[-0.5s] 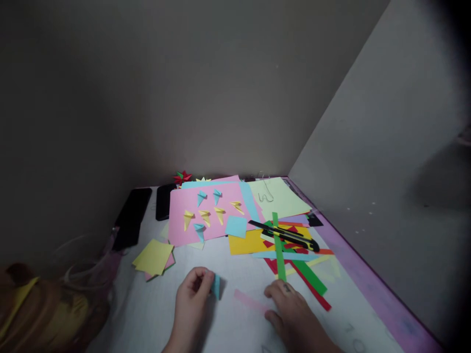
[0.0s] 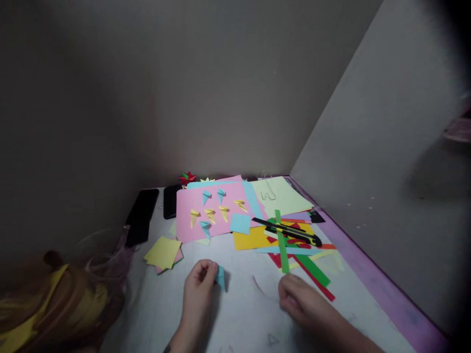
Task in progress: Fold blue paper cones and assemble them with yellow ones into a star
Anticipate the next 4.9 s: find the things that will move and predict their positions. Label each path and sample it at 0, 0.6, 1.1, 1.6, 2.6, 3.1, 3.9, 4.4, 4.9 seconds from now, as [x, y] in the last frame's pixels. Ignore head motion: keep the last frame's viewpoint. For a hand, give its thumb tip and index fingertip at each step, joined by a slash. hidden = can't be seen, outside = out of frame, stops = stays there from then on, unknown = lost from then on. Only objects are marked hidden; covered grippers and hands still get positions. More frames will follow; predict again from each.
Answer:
blue folded paper cone: [221, 277] [221, 263] [210, 245] [193, 245] [222, 251] [220, 250] [222, 254] stops
pink paper strip: [268, 293] [300, 239] stops
yellow folded paper cone: [194, 216] [194, 216] [194, 216] [192, 214] [225, 237] [225, 243] stops
left hand: [216, 261]/[216, 272] [217, 257]/[215, 262] [203, 239]/[202, 245] [185, 240]/[186, 242] [216, 243]/[218, 249] [215, 246]/[214, 248] [218, 246]/[216, 251] [219, 246]/[216, 254] [223, 248]/[221, 256]
right hand: [287, 298]/[285, 305] [223, 263]/[225, 267] [219, 232]/[217, 238] [195, 212]/[193, 212] [227, 235]/[230, 239] [228, 239]/[229, 244] [226, 245]/[230, 252] stops

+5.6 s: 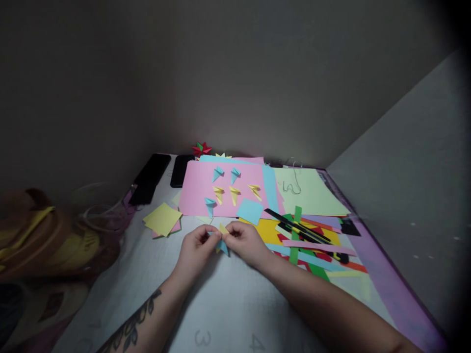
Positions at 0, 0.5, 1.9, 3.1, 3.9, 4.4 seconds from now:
blue folded paper cone: [222, 245] [221, 240] [222, 234] [224, 240] [220, 237] [219, 231]
left hand: [220, 233]/[219, 236] [218, 230]/[217, 232] [218, 235]/[217, 230] [210, 233]/[218, 232] [214, 229]/[212, 231] [218, 232]/[217, 229]

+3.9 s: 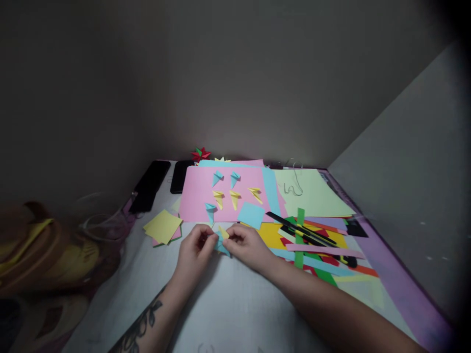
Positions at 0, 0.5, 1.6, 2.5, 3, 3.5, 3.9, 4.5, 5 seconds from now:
blue folded paper cone: [221, 245] [220, 239] [221, 250] [224, 249] [226, 237] [239, 220] [238, 219] [239, 217] [225, 251]
yellow folded paper cone: [224, 234] [224, 235] [223, 239] [226, 237] [233, 228] [246, 211] [245, 210] [247, 208] [229, 239]
yellow folded paper cone: [219, 198] [219, 198] [219, 198] [219, 198] [219, 198] [219, 198] [219, 199] [221, 191] [219, 233]
left hand: [215, 236]/[213, 239] [219, 240]/[218, 237] [218, 236]/[213, 244] [220, 238]/[216, 245] [225, 245]/[223, 253] [214, 211]/[213, 215] [221, 189]/[213, 195] [224, 184]/[218, 189] [213, 232]/[206, 235]
right hand: [225, 242]/[225, 246] [226, 240]/[229, 247] [223, 239]/[226, 244] [226, 240]/[231, 245] [232, 231]/[240, 239] [246, 217]/[254, 225] [245, 216]/[252, 223] [245, 215]/[250, 223] [230, 244]/[234, 251]

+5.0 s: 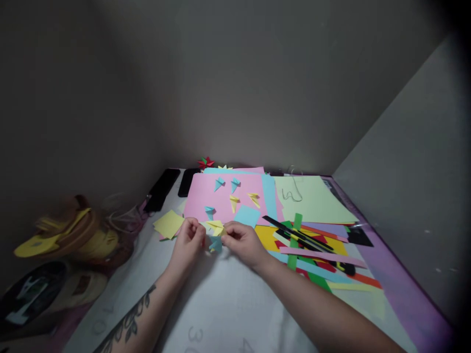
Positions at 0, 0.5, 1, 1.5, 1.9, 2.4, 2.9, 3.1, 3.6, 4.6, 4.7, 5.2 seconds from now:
blue folded paper cone: [216, 243] [220, 237] [217, 234] [216, 234] [217, 233] [216, 232] [217, 231] [217, 233] [215, 233] [215, 236] [215, 236] [217, 233]
yellow folded paper cone: [213, 227] [207, 239] [213, 245] [215, 244] [215, 244] [214, 244] [217, 243] stops
left hand: [207, 226]/[202, 230] [206, 233]/[205, 239] [214, 242]/[209, 241] [210, 239]/[206, 238] [210, 234]/[207, 240] [210, 234]/[207, 239] [212, 234]/[207, 236] [217, 239]/[214, 238] [215, 237]/[213, 242] [209, 242]/[212, 241] stops

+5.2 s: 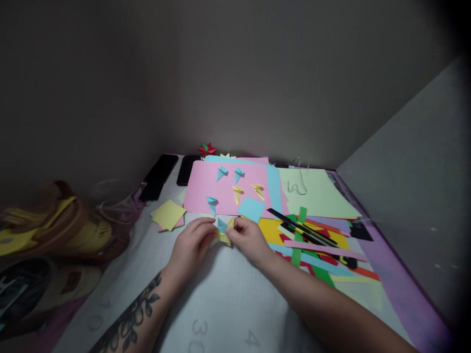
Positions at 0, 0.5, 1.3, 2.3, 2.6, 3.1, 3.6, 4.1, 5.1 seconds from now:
right hand: [227, 230]/[234, 236] [225, 232]/[233, 238] [226, 228]/[230, 235] [225, 228]/[231, 235] [225, 228]/[230, 234] [226, 228]/[235, 236] [228, 227]/[230, 232] [229, 228]/[226, 230] [223, 229]/[233, 241]

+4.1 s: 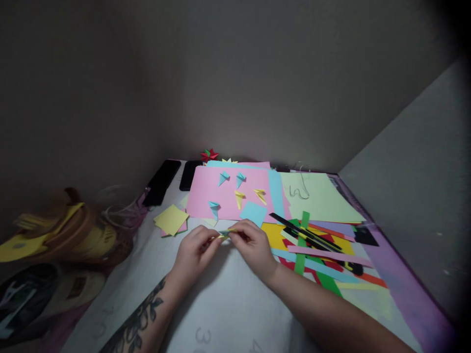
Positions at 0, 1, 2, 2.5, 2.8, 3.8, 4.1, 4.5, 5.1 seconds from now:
blue folded paper cone: [224, 233] [222, 232] [222, 232] [222, 229] [223, 230] [227, 237] [227, 235] [238, 223] [241, 221]
yellow folded paper cone: [230, 228] [229, 229] [231, 231] [230, 227] [231, 228] [235, 240] [234, 240] [234, 236] [238, 233]
yellow folded paper cone: [223, 237] [222, 243] [224, 248] [223, 244] [223, 243] [220, 246] [218, 244] [227, 230] [230, 226]
left hand: [219, 240]/[220, 240] [215, 232]/[213, 244] [220, 235]/[214, 230] [216, 232]/[211, 227] [217, 232]/[209, 221] [220, 246]/[217, 231] [220, 242]/[214, 229] [211, 202]/[210, 203] [211, 204]/[206, 205]
right hand: [232, 233]/[229, 235] [226, 235]/[236, 246] [225, 238]/[232, 244] [228, 232]/[236, 242] [229, 232]/[236, 243] [224, 243]/[232, 246] [225, 241]/[229, 245] [235, 228]/[242, 233] [238, 225]/[243, 230]

